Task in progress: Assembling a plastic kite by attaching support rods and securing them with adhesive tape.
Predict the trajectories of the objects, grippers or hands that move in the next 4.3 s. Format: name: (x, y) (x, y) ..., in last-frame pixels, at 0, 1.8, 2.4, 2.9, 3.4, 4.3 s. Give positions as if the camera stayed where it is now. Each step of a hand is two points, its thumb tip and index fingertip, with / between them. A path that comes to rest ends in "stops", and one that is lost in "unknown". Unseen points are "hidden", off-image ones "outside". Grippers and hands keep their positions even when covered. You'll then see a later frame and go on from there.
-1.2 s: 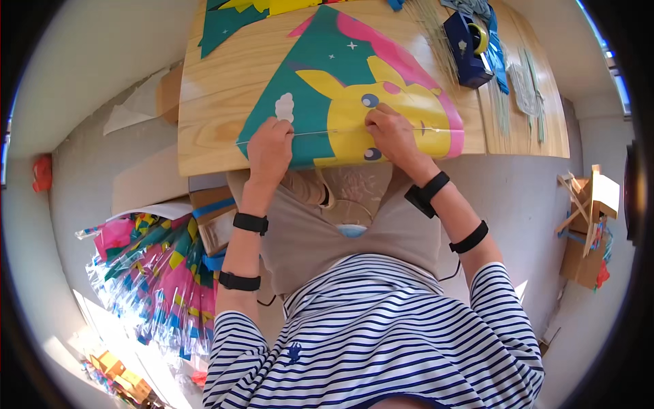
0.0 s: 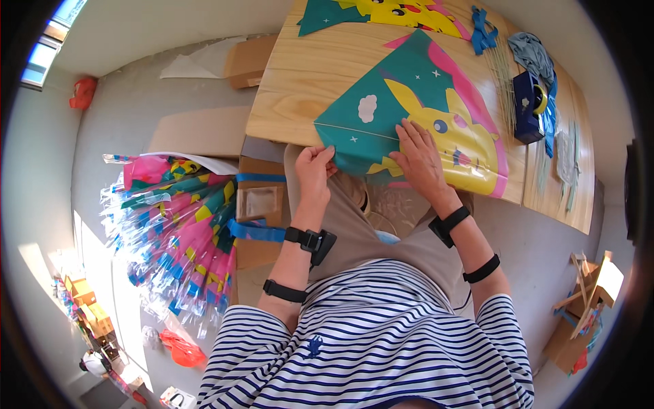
teal and pink Pikachu kite sheet: (417, 125) (433, 120) (428, 119) (429, 123) stops
thin pale kite spine rod: (409, 141) (422, 132) (414, 129) (417, 133) stops
left hand: (332, 147)/(327, 149) (362, 119)/(360, 112) (340, 111)/(334, 104) (343, 112)/(336, 109) (342, 111)/(340, 112) (348, 115)/(349, 118)
right hand: (394, 154)/(400, 127) (360, 104)/(352, 94) (357, 110)/(357, 101) (357, 111)/(358, 101) (356, 111)/(352, 101) (345, 101)/(349, 103)

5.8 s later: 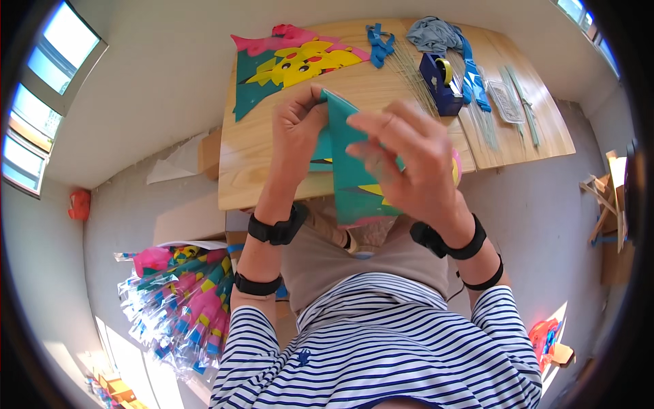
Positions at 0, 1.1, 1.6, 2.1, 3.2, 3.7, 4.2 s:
teal and pink Pikachu kite sheet: (358, 169) (438, 216) (407, 191) (416, 172) (418, 163) stops
thin pale kite spine rod: hidden (373, 185) (387, 177) (407, 155) (403, 152) (407, 146) (406, 147)
left hand: (330, 106)/(338, 103) (291, 82)/(291, 78) (368, 66)/(369, 69) (419, 69)/(416, 71) (401, 67)/(396, 69) (403, 71)/(397, 74) (401, 72)/(396, 74)
right hand: (368, 148)/(361, 127) (545, 220)/(548, 218) (494, 169)/(497, 165) (429, 67)/(420, 54) (471, 109)/(470, 112) (455, 91)/(455, 95) (459, 103)/(457, 105)

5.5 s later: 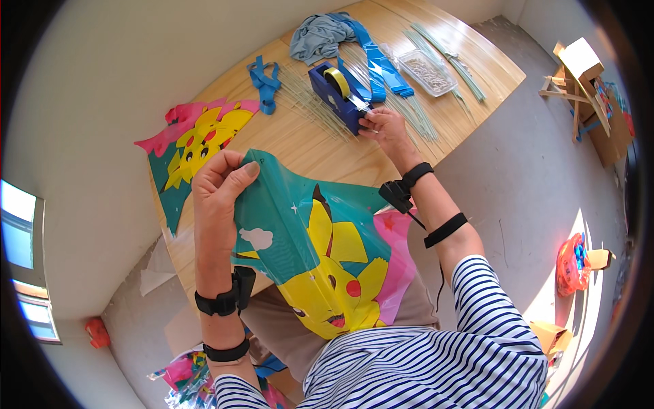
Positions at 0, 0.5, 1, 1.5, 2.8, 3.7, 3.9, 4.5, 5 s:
teal and pink Pikachu kite sheet: (320, 253) (320, 254) (320, 253) (319, 254) (310, 283) (308, 286) stops
thin pale kite spine rod: (299, 251) (299, 252) (300, 251) (300, 251) (304, 269) (303, 274) stops
piece of clear tape: (362, 106) (360, 106) (362, 109) (366, 113) (270, 150) (278, 154) (278, 154) (276, 151) (266, 156)
left hand: (254, 164)/(250, 167) (254, 164)/(251, 166) (255, 163)/(251, 166) (255, 161)/(253, 165) (284, 186)/(277, 165) (291, 184)/(284, 157) (288, 177)/(285, 154) (284, 179)/(278, 178) (280, 179)/(273, 184)
right hand: (367, 112)/(369, 110) (367, 115)/(368, 113) (370, 116)/(370, 116) (371, 116)/(371, 118) (282, 132)/(275, 134) (274, 132)/(261, 132) (275, 131)/(262, 131) (270, 132)/(260, 126) (285, 135)/(265, 135)

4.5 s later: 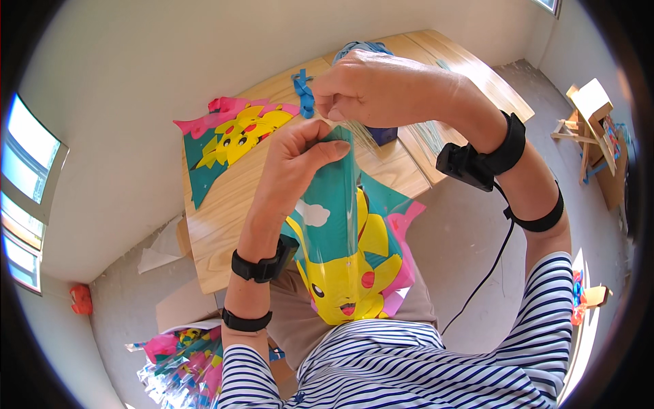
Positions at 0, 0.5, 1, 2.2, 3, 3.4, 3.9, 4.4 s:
teal and pink Pikachu kite sheet: (347, 243) (347, 245) (348, 247) (341, 249) (349, 209) (366, 178) (293, 181) (294, 212)
thin pale kite spine rod: (345, 230) (345, 231) (346, 234) (340, 236) (348, 209) (375, 184) hidden hidden
piece of clear tape: (341, 128) (342, 124) (341, 134) (326, 139) hidden hidden hidden hidden
left hand: (345, 148)/(339, 147) (341, 148)/(334, 152) (345, 152)/(341, 152) (317, 139)/(316, 128) (304, 176)/(287, 145) (375, 250)/(348, 196) (241, 198)/(239, 181) (237, 214)/(223, 206)
right hand: (341, 113)/(332, 108) (357, 112)/(345, 109) (351, 129)/(352, 123) (330, 141)/(337, 138) (375, 128)/(376, 130) (410, 64)/(395, 65) (345, 119)/(340, 108) (344, 190)/(342, 171)

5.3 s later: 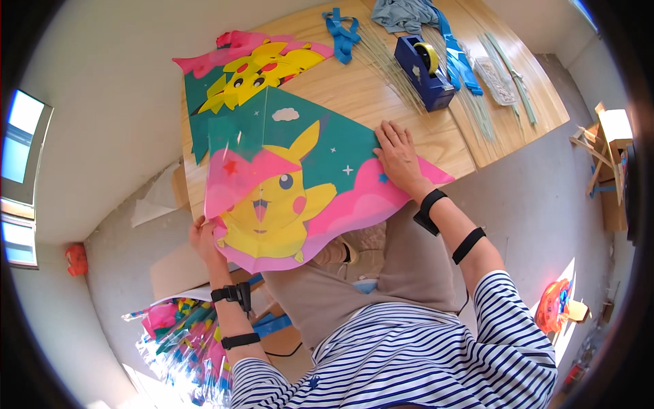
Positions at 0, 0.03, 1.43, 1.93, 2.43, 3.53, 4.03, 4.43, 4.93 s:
left hand: (214, 219)/(207, 213) (212, 222)/(206, 216) (330, 227)/(320, 193) (324, 220)/(316, 186) (321, 217)/(313, 186) (322, 222)/(315, 189) (323, 220)/(315, 188) (322, 219)/(314, 187) (325, 224)/(315, 189)

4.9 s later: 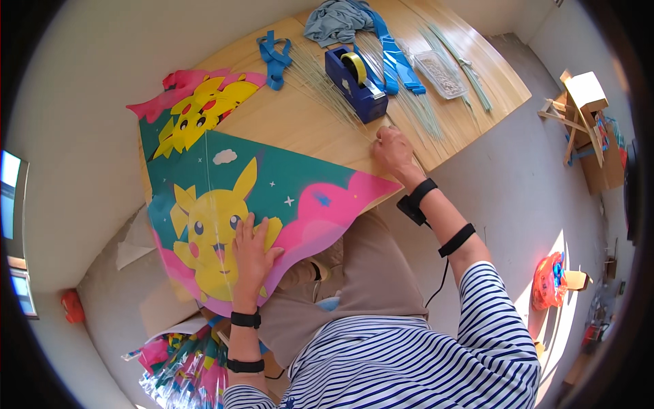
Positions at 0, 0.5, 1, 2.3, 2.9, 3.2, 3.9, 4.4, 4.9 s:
thin pale kite side rod: (347, 115) (340, 131) (309, 171) (311, 169) stops
left hand: (280, 251)/(265, 220) (281, 251)/(266, 221) (264, 243)/(254, 216) (302, 166)/(300, 164) unknown
right hand: (379, 141)/(382, 140) (389, 157)/(389, 156) (386, 193)/(384, 193) (393, 192)/(392, 190) (387, 192)/(388, 190) (385, 189)/(386, 189) (380, 191)/(386, 191) stops

